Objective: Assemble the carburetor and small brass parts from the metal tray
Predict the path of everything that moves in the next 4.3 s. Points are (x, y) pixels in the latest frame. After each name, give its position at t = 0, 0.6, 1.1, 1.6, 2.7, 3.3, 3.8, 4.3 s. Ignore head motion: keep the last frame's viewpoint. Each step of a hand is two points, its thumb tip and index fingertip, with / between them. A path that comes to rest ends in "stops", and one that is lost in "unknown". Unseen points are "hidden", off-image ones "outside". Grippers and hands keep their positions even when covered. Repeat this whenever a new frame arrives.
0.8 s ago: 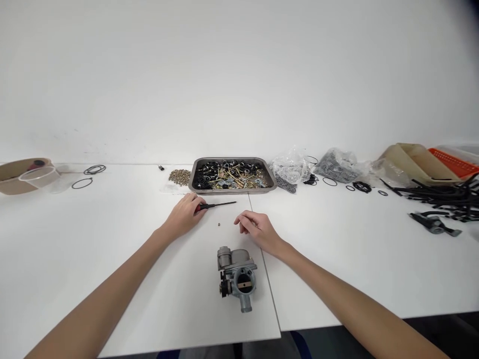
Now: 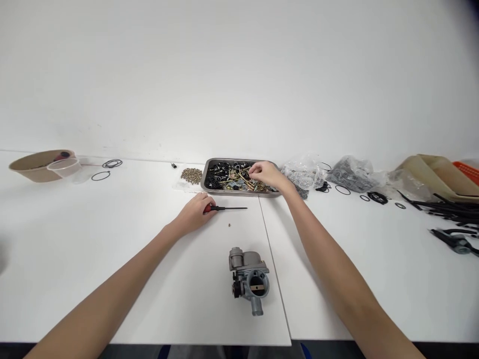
round brass disc: hidden hidden (248, 186) (250, 177) (249, 232) (247, 234) (248, 236) (257, 255)
right hand: (252, 176)/(249, 175) (252, 191)/(251, 189) (250, 180)/(251, 180) (250, 174)/(249, 177) (251, 230)/(252, 231) (249, 236)/(251, 233) (251, 237)/(248, 237) (259, 249)/(251, 255)

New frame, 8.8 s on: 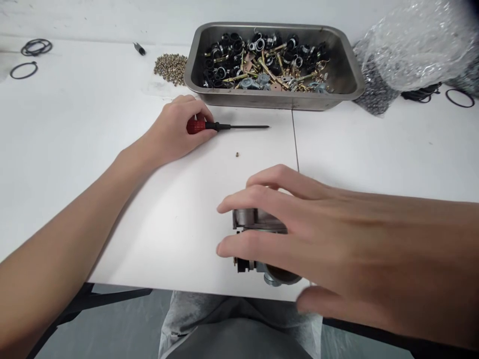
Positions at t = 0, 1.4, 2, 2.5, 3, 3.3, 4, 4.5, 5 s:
red-handled screwdriver: (219, 127) (219, 127) (161, 75) (184, 99) (180, 97) (177, 94) (188, 97) (189, 95) (191, 91)
tiny screw: (237, 155) (237, 155) (237, 155) (237, 155) (234, 153) (233, 154) (243, 157) (244, 156) (247, 156)
left hand: (214, 131)/(213, 124) (210, 133)/(212, 125) (159, 47)/(155, 72) (189, 73)/(179, 91) (182, 68)/(172, 89) (178, 61)/(169, 83) (189, 64)/(183, 88) (193, 66)/(182, 86) (196, 59)/(184, 76)

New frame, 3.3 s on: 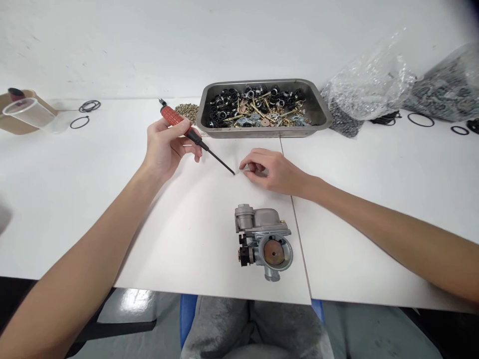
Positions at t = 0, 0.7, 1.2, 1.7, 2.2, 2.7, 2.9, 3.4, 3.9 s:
red-handled screwdriver: (194, 137) (201, 139) (202, 138) (204, 137) (209, 141) (206, 137) (207, 137) outside (197, 91)
tiny screw: (234, 175) (243, 176) (244, 176) (246, 176) (246, 175) (245, 173) (244, 175) (229, 110) (262, 217)
left hand: (196, 119)/(188, 130) (203, 120)/(198, 133) (205, 122)/(198, 132) (209, 121)/(200, 128) (214, 125)/(196, 130) (214, 120)/(198, 127) (212, 119)/(200, 126) outside outside/(193, 13)
right hand: (249, 172)/(243, 172) (245, 179)/(246, 178) (245, 179)/(249, 179) (247, 178)/(251, 179) (246, 177)/(251, 178) (246, 175)/(251, 177) (244, 179)/(250, 179) (287, 195)/(254, 171) (296, 283)/(235, 250)

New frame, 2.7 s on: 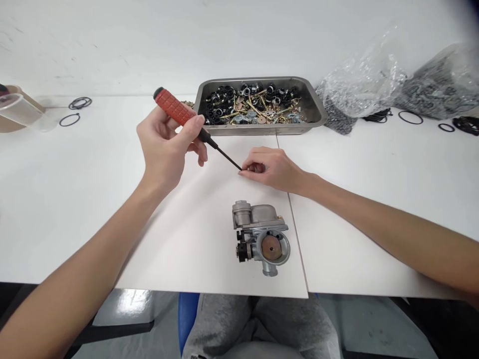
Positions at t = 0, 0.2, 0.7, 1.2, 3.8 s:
red-handled screwdriver: (202, 134) (203, 134) outside (192, 86) hidden
tiny screw: (242, 171) (241, 173) (226, 103) (261, 211) (296, 271)
left hand: (210, 116)/(194, 124) (209, 116)/(197, 123) outside outside/(188, 3) unknown
right hand: (243, 172)/(248, 174) (241, 176)/(247, 176) (284, 191)/(251, 168) (293, 277)/(233, 247) unknown

